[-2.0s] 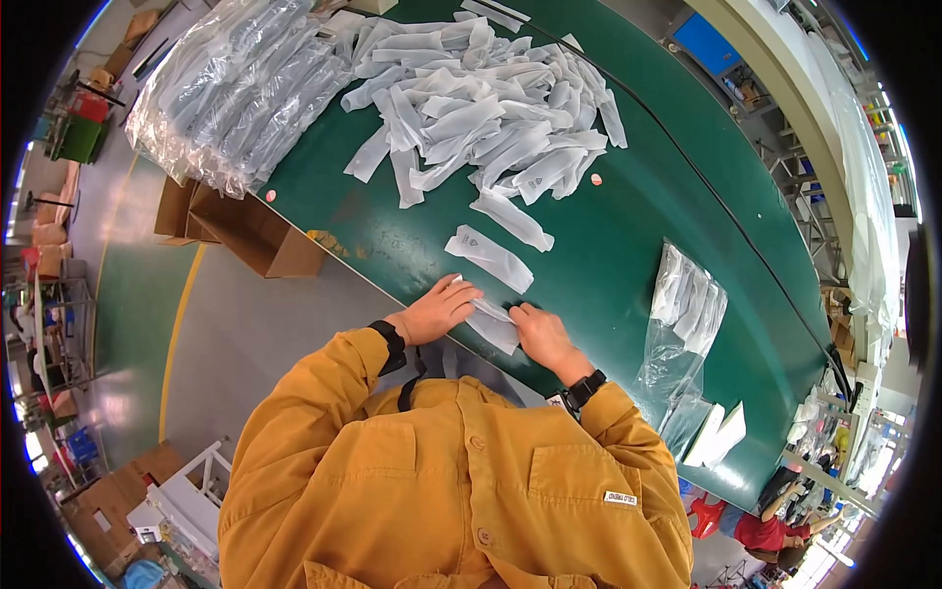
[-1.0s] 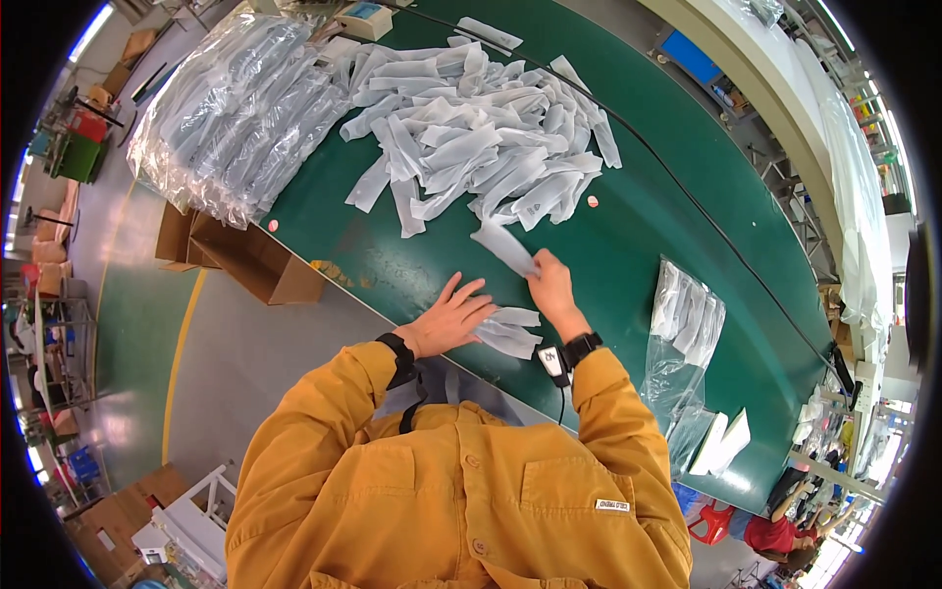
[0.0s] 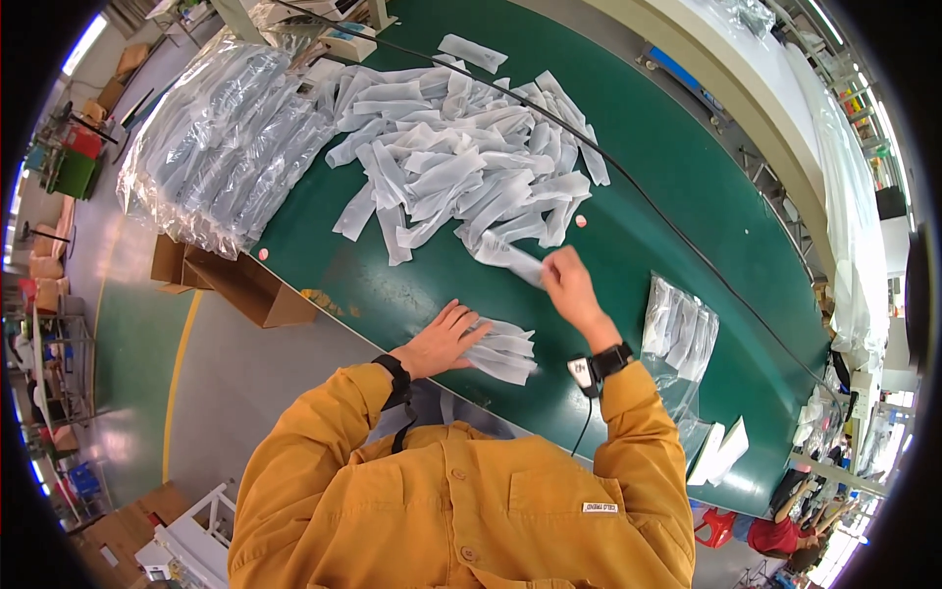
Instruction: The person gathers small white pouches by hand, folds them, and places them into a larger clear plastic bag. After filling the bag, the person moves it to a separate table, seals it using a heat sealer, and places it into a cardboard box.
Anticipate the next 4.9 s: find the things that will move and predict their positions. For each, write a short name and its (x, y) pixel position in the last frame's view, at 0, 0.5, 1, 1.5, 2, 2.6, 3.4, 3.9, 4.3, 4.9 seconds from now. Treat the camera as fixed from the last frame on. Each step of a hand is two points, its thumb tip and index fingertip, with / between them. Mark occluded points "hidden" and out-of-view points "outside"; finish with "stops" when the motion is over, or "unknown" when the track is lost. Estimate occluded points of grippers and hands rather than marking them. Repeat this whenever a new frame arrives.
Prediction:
clear plastic bag of pouches: (677, 350) (677, 350) (677, 350) (677, 350) (677, 350) (683, 355) (687, 352) (689, 339) (693, 334) (685, 321)
stack of white pouches: (497, 350) (496, 351) (500, 346) (486, 339) (520, 359) (633, 448) (651, 329) (647, 315) hidden hidden
small white pouch: (509, 258) (499, 305) (503, 322) hidden hidden hidden hidden hidden hidden hidden
left hand: (466, 363)/(490, 324) (466, 363)/(492, 325) (467, 363)/(487, 330) (472, 359)/(489, 326) (526, 335)/(535, 328) (648, 407)/(651, 400) (637, 407)/(640, 405) (637, 391)/(640, 391) (632, 389)/(637, 386) (638, 373)/(658, 372)
right hand: (544, 272)/(547, 264) (525, 333)/(531, 322) (533, 341)/(533, 333) (475, 363)/(491, 312) (502, 375)/(533, 339) (620, 457)/(635, 445) (636, 332)/(665, 327) (629, 316)/(672, 313) (632, 299)/(660, 300) (666, 313)/(663, 320)

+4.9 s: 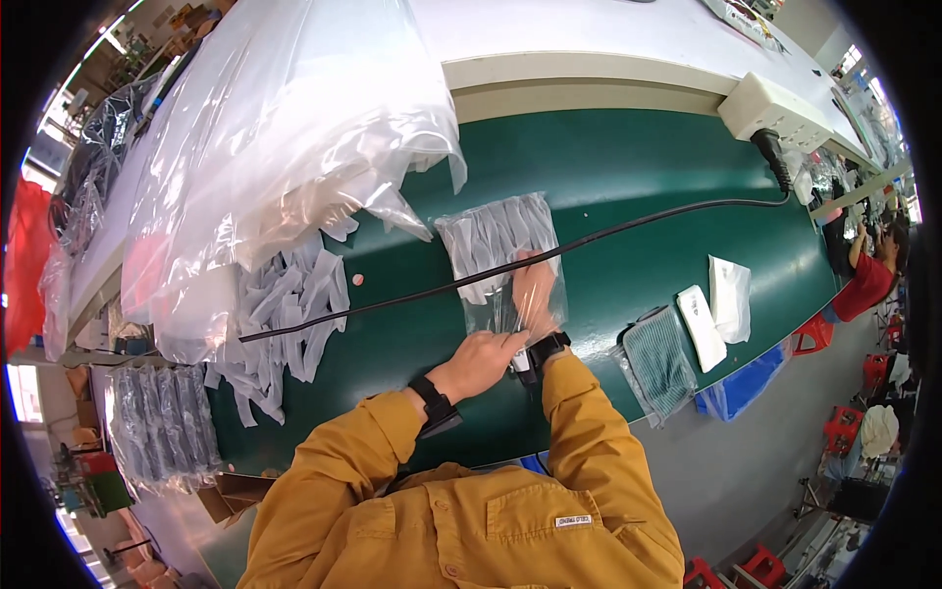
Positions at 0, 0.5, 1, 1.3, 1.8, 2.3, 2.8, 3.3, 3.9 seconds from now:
clear plastic bag of pouches: (505, 265) (501, 263) (516, 261) (479, 271) stops
small white pouch: hidden hidden hidden hidden (344, 373) (340, 395) (336, 409) (317, 423) (341, 421)
small white pouch: hidden hidden hidden hidden (299, 378) (290, 404) (290, 404) (316, 380) (359, 400)
left hand: (508, 351)/(525, 333) (496, 350)/(509, 339) (491, 353)/(497, 332) (324, 359)/(305, 345) (346, 400)/(326, 382) (348, 428)/(328, 406) (333, 440)/(310, 421) (320, 440)/(324, 433) (331, 424)/(330, 415)
right hand: (513, 258)/(519, 265) (465, 272)/(474, 274) (478, 279)/(482, 276) (522, 373)/(528, 373) (352, 351)/(337, 346) (355, 399)/(334, 395) (319, 395)/(321, 395) (333, 396)/(338, 378) (338, 380)/(347, 385)

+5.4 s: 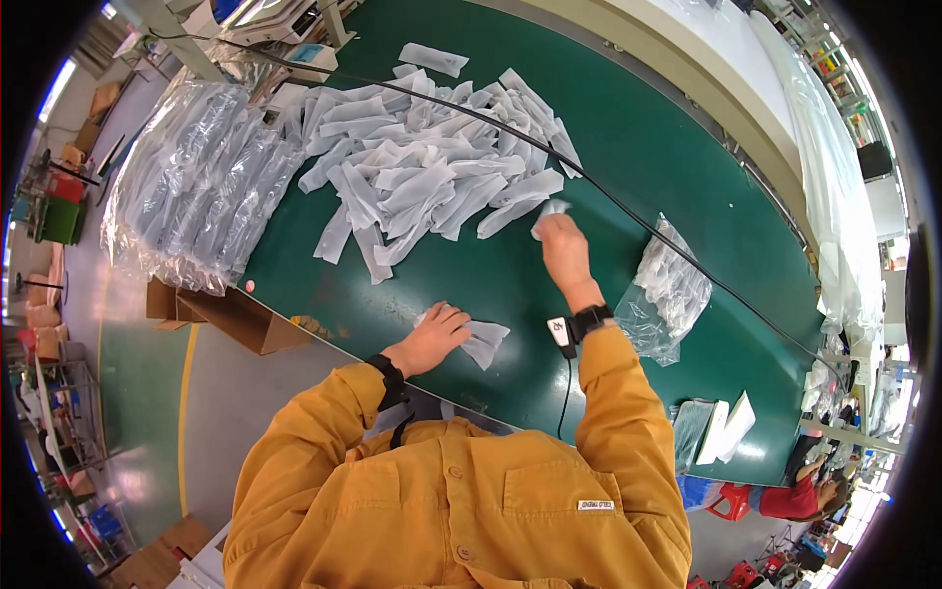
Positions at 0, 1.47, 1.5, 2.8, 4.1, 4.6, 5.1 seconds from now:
small white pouch: (506, 215) (508, 214) (511, 213) (530, 285) hidden hidden hidden
small white pouch: (530, 187) (530, 187) (530, 187) (530, 187) (530, 197) (554, 264) (498, 290)
left hand: (455, 340)/(463, 334) (472, 351)/(482, 345) (472, 350)/(482, 344) (470, 357)/(490, 322) (472, 358)/(495, 320) (467, 360)/(495, 316) (473, 365)/(503, 325)
right hand: (540, 233)/(541, 229) (481, 262)/(494, 249) (478, 247)/(493, 233) (515, 272)/(514, 255) (503, 226)/(516, 211) (559, 256)/(561, 250) (502, 285)/(508, 269)

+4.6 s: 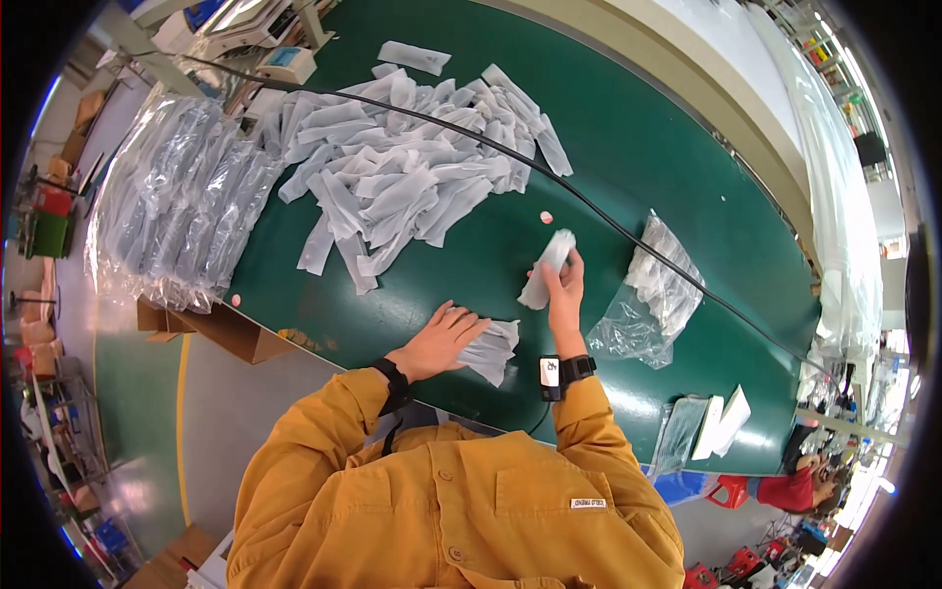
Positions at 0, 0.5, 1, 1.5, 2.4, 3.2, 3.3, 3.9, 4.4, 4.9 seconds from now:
clear plastic bag of pouches: (652, 292) (652, 292) (652, 292) (652, 292) (652, 292) (666, 313) (666, 305) stops
small white pouch: (548, 268) (493, 298) (498, 321) hidden hidden hidden hidden hidden hidden hidden
stack of white pouches: (486, 348) (491, 354) (489, 351) (496, 342) (619, 419) (656, 334) (658, 323) (660, 345) hidden hidden
small white pouch: hidden hidden hidden hidden hidden hidden hidden hidden (469, 279) (450, 275)
left hand: (461, 365)/(488, 321) (467, 370)/(496, 330) (465, 364)/(495, 326) (480, 353)/(497, 321) (610, 388)/(632, 380) (613, 355)/(615, 354) (615, 368)/(619, 366) (434, 222)/(424, 183) (458, 324)/(471, 270) (396, 329)/(389, 287)
right hand: (554, 260)/(555, 252) (495, 290)/(501, 274) (495, 342)/(504, 308) (488, 363)/(504, 317) (592, 445)/(633, 417) (619, 340)/(662, 344) (627, 335)/(670, 339) (647, 392)/(658, 384) (476, 293)/(488, 277) (486, 276)/(494, 272)

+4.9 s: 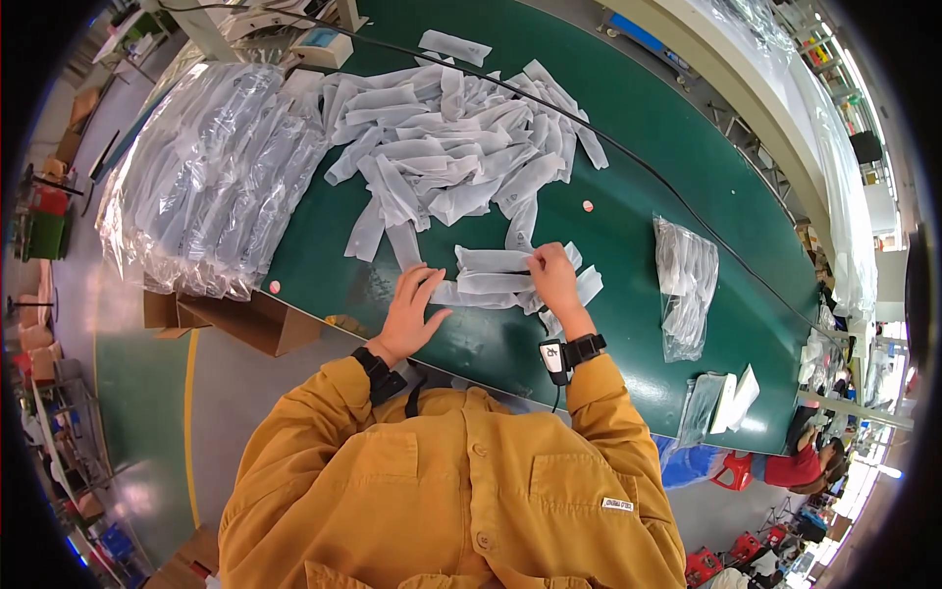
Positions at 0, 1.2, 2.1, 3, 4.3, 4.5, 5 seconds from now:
small white pouch: (471, 297) (457, 334) (457, 339) (471, 339) hidden hidden hidden
small white pouch: (493, 283) (457, 281) (443, 287) hidden hidden hidden hidden
small white pouch: (567, 259) (567, 259) (567, 259) (567, 259) (523, 269) (487, 299) (513, 311)
small white pouch: (584, 287) (584, 287) (584, 287) (584, 287) (584, 287) (584, 287) (545, 284)
left hand: (447, 314)/(443, 272) (447, 343)/(452, 324) (455, 350)/(462, 334) (464, 350)/(474, 338) (479, 363)/(501, 338) (479, 363)/(506, 339) (487, 359)/(510, 334)
right hand: (528, 261)/(535, 257) (486, 300)/(486, 283) (439, 303)/(441, 282) (462, 262)/(467, 253) (516, 302)/(521, 284) (505, 321)/(506, 303) (545, 301)/(560, 297)

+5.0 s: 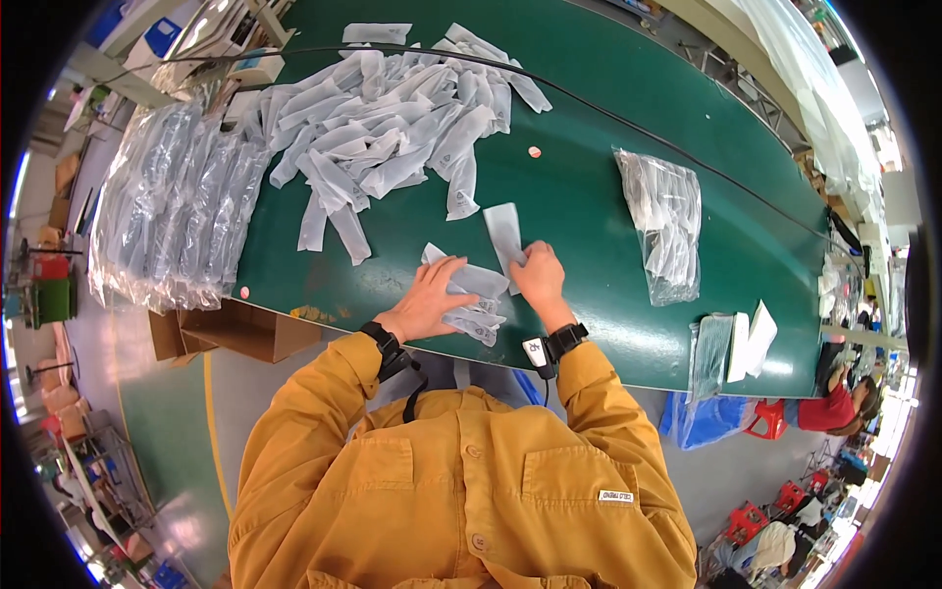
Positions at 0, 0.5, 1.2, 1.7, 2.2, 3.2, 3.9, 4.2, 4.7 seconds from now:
clear plastic bag of pouches: (662, 224) (662, 224) (662, 224) (662, 224) (662, 224) (683, 231) (675, 236) (666, 233) (660, 234)
small white pouch: (505, 241) (464, 255) (475, 253) hidden hidden hidden hidden hidden hidden
stack of white pouches: (471, 309) (472, 310) (472, 309) (473, 300) (468, 294) (642, 263) (628, 246) hidden hidden
left hand: (456, 329)/(474, 299) (454, 332)/(474, 305) (453, 334)/(477, 303) (453, 327)/(473, 281) (468, 319)/(473, 278) (646, 280)/(641, 279) (624, 300)/(626, 293) (635, 305)/(633, 298) (462, 197)/(441, 179)
right hand: (512, 261)/(528, 254) (489, 271)/(494, 259) (500, 276)/(504, 258) (480, 320)/(487, 274) (473, 327)/(480, 280) (632, 287)/(651, 272) (604, 262)/(643, 248) (627, 245)/(655, 227) (640, 312)/(641, 308)

